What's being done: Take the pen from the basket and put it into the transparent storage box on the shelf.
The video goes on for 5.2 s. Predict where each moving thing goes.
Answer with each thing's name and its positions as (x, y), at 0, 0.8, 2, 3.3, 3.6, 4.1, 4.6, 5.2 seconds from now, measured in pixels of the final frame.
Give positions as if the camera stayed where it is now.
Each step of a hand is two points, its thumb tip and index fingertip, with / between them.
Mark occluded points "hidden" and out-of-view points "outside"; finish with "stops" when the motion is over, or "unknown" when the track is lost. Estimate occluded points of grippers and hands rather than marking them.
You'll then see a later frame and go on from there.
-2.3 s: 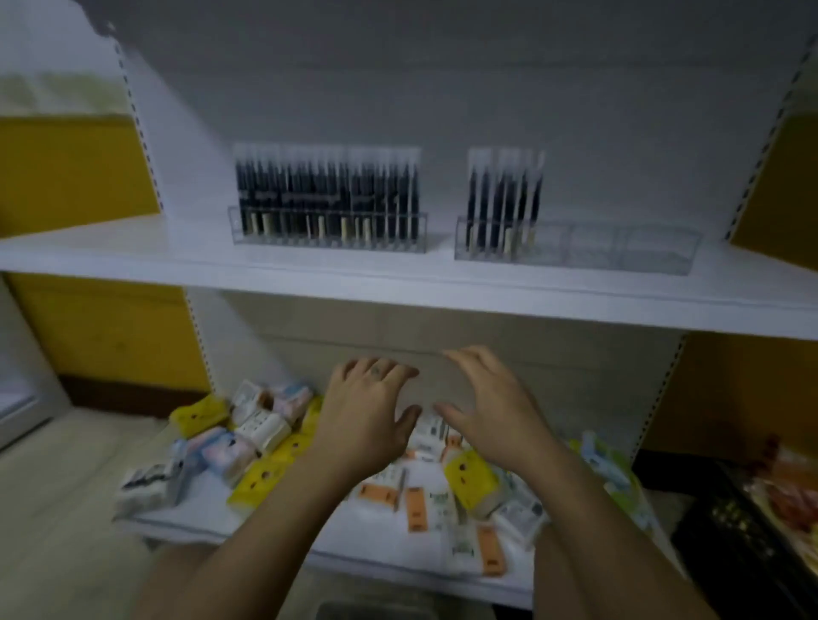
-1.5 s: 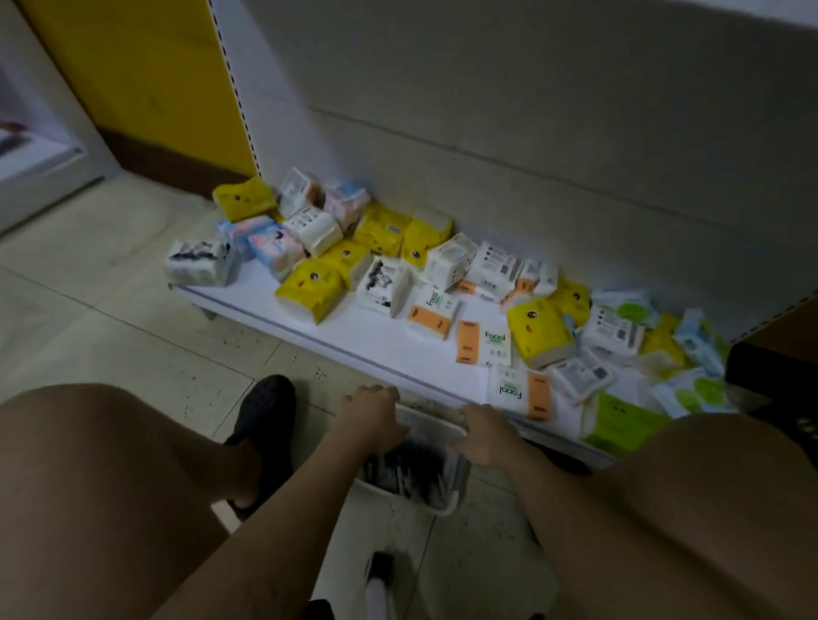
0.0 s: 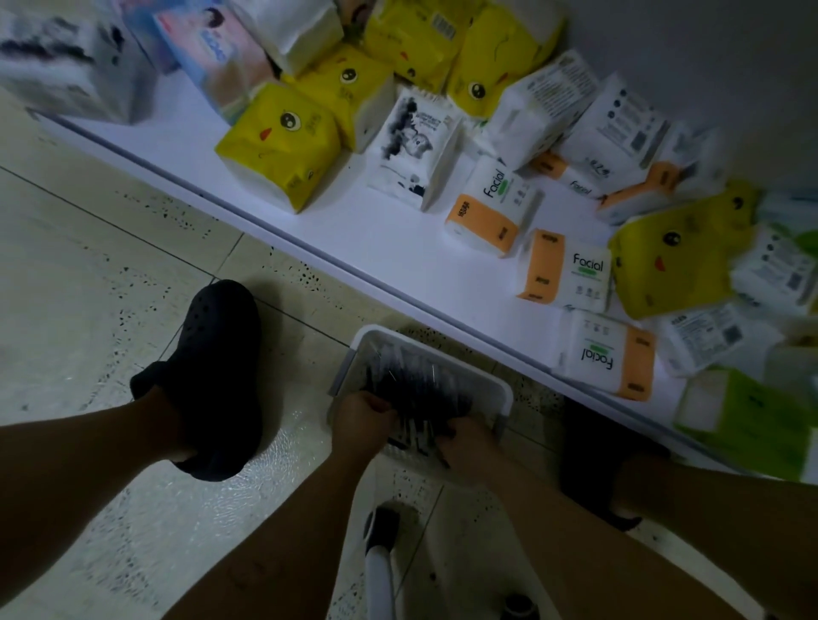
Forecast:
left hand: (390, 418)/(391, 419) (462, 406)/(466, 427) unknown
right hand: (440, 438)/(438, 444) (502, 425)/(522, 465) unknown

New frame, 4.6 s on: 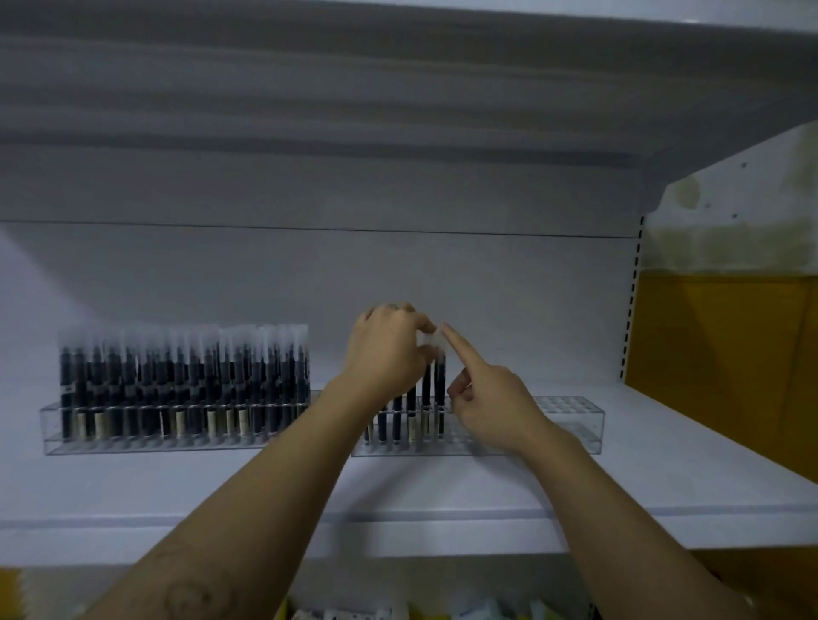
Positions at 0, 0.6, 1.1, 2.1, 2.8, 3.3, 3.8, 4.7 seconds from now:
black pen with clear cap: hidden hidden hidden hidden hidden hidden outside (401, 585)
black pen with clear cap: hidden hidden hidden hidden hidden hidden outside (447, 592)
left hand: (439, 342)/(433, 317) (363, 503)/(362, 446) outside outside outside outside outside (411, 604)/outside
right hand: (453, 394)/(443, 316) (388, 522)/(399, 449) outside outside outside outside outside (432, 607)/(422, 619)

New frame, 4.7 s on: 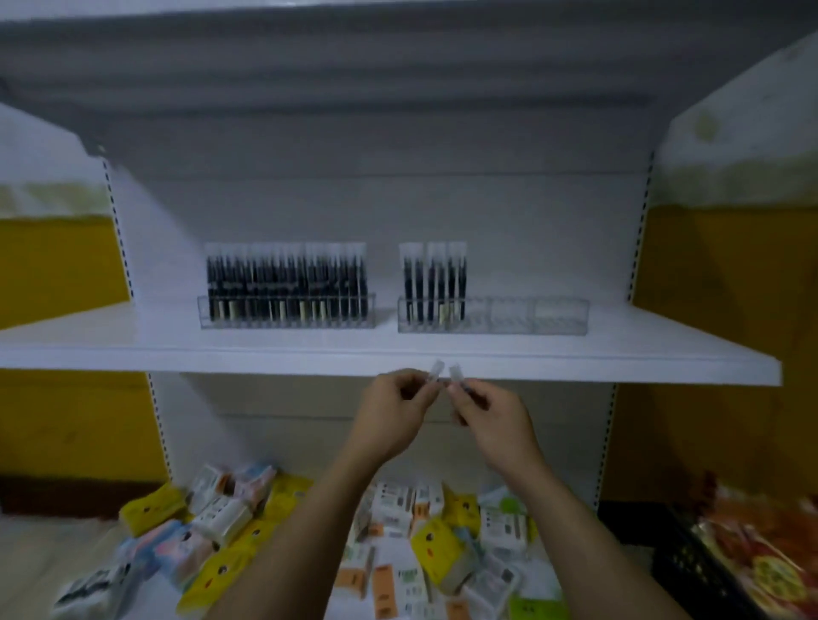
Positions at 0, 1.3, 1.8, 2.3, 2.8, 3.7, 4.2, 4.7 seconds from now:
black pen with clear cap: (431, 378) (445, 254) (452, 273) (452, 280) (451, 276) hidden hidden hidden
black pen with clear cap: (459, 382) (472, 256) (467, 272) (462, 280) (461, 276) hidden hidden hidden
left hand: (436, 380)/(439, 393) (452, 219)/(449, 207) (462, 236)/(459, 226) (459, 240)/(455, 232) (446, 260)/(446, 226) (355, 561)/(349, 519) outside outside
right hand: (449, 384)/(444, 398) (474, 229)/(486, 208) (466, 243)/(473, 219) (466, 281)/(460, 230) (459, 291)/(476, 227) (368, 564)/(369, 516) outside outside

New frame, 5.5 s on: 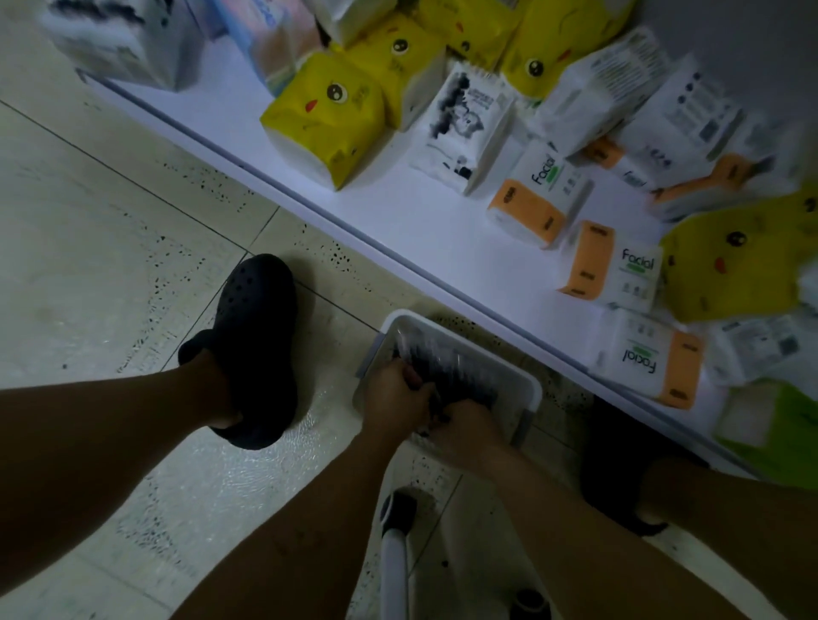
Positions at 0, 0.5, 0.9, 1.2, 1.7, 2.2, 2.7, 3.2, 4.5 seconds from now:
black pen with clear cap: hidden (417, 393) (469, 384) (658, 331) hidden hidden hidden hidden hidden
black pen with clear cap: hidden hidden (548, 397) (724, 408) hidden hidden hidden hidden hidden
left hand: (426, 386)/(420, 392) (432, 388)/(422, 410) (490, 392)/(478, 430) (700, 391)/(670, 389) unknown
right hand: (435, 423)/(441, 440) (469, 424)/(466, 397) (555, 412)/(555, 465) (744, 449)/(733, 461) unknown

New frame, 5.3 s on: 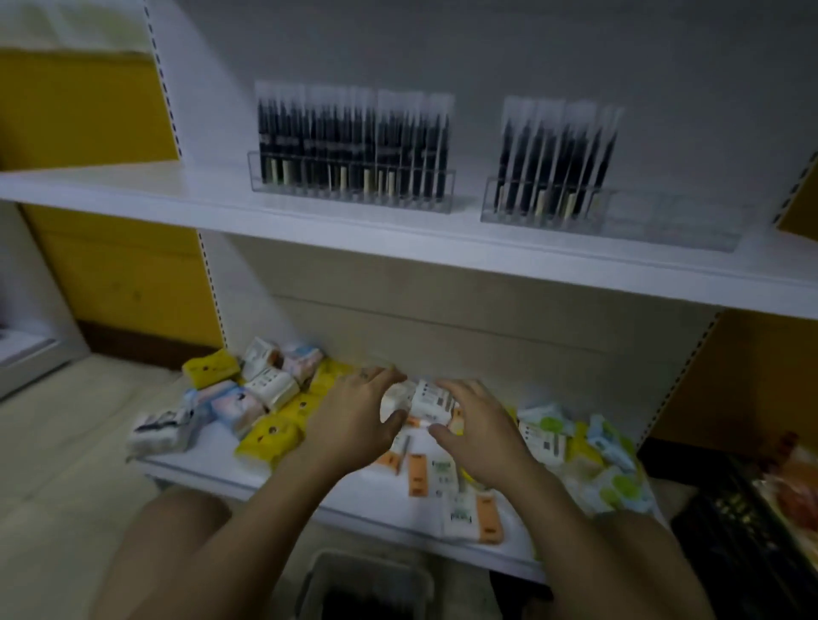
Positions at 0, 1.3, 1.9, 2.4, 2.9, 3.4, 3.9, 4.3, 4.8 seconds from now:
black pen with clear cap: hidden hidden hidden hidden hidden (360, 564) (386, 441) (450, 386) (606, 212)
black pen with clear cap: hidden hidden hidden hidden hidden (410, 562) (430, 450) (489, 371) (650, 239)
left hand: (409, 405)/(407, 370) outside outside outside (355, 595)/(352, 606) (357, 563)/(363, 560) (386, 434)/(392, 440) (469, 344)/(469, 345) (630, 148)/(637, 106)
right hand: (428, 417)/(433, 373) outside outside outside outside/(387, 619) (405, 564)/(399, 572) (428, 465)/(423, 462) (489, 370)/(478, 386) (645, 181)/(693, 109)

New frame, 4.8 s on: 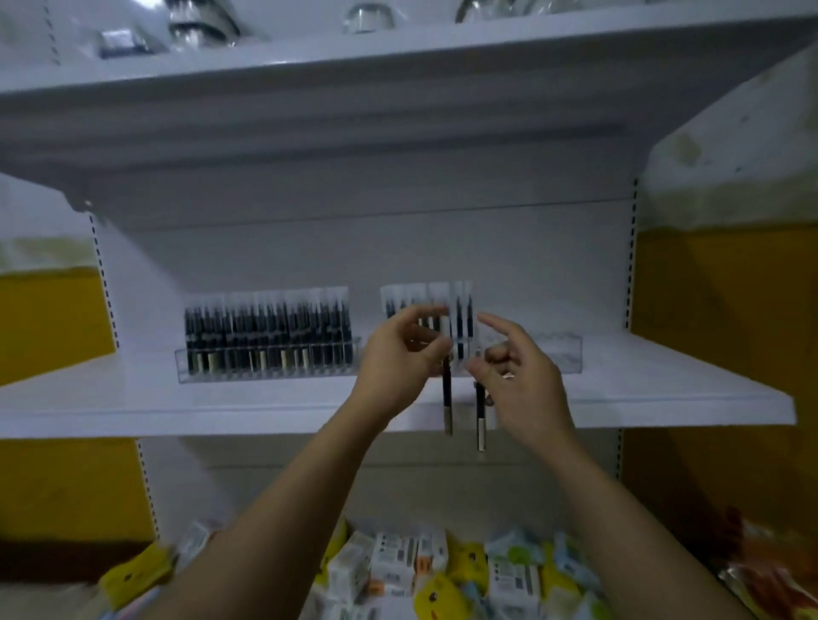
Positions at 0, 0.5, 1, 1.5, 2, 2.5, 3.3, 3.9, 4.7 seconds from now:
black pen with clear cap: (447, 381) (464, 289) (460, 308) (459, 319) (457, 316) hidden hidden hidden hidden
black pen with clear cap: (481, 399) (495, 303) (479, 306) (470, 318) (468, 316) hidden hidden hidden hidden
left hand: (450, 336)/(448, 307) (469, 256)/(466, 238) (469, 277)/(464, 265) (466, 287)/(460, 275) (448, 310)/(449, 274) (352, 450)/(346, 412) outside outside outside
right hand: (467, 356)/(479, 310) (490, 273)/(506, 247) (474, 280)/(485, 259) (473, 318)/(463, 270) (456, 326)/(460, 270) (374, 441)/(369, 403) outside outside outside

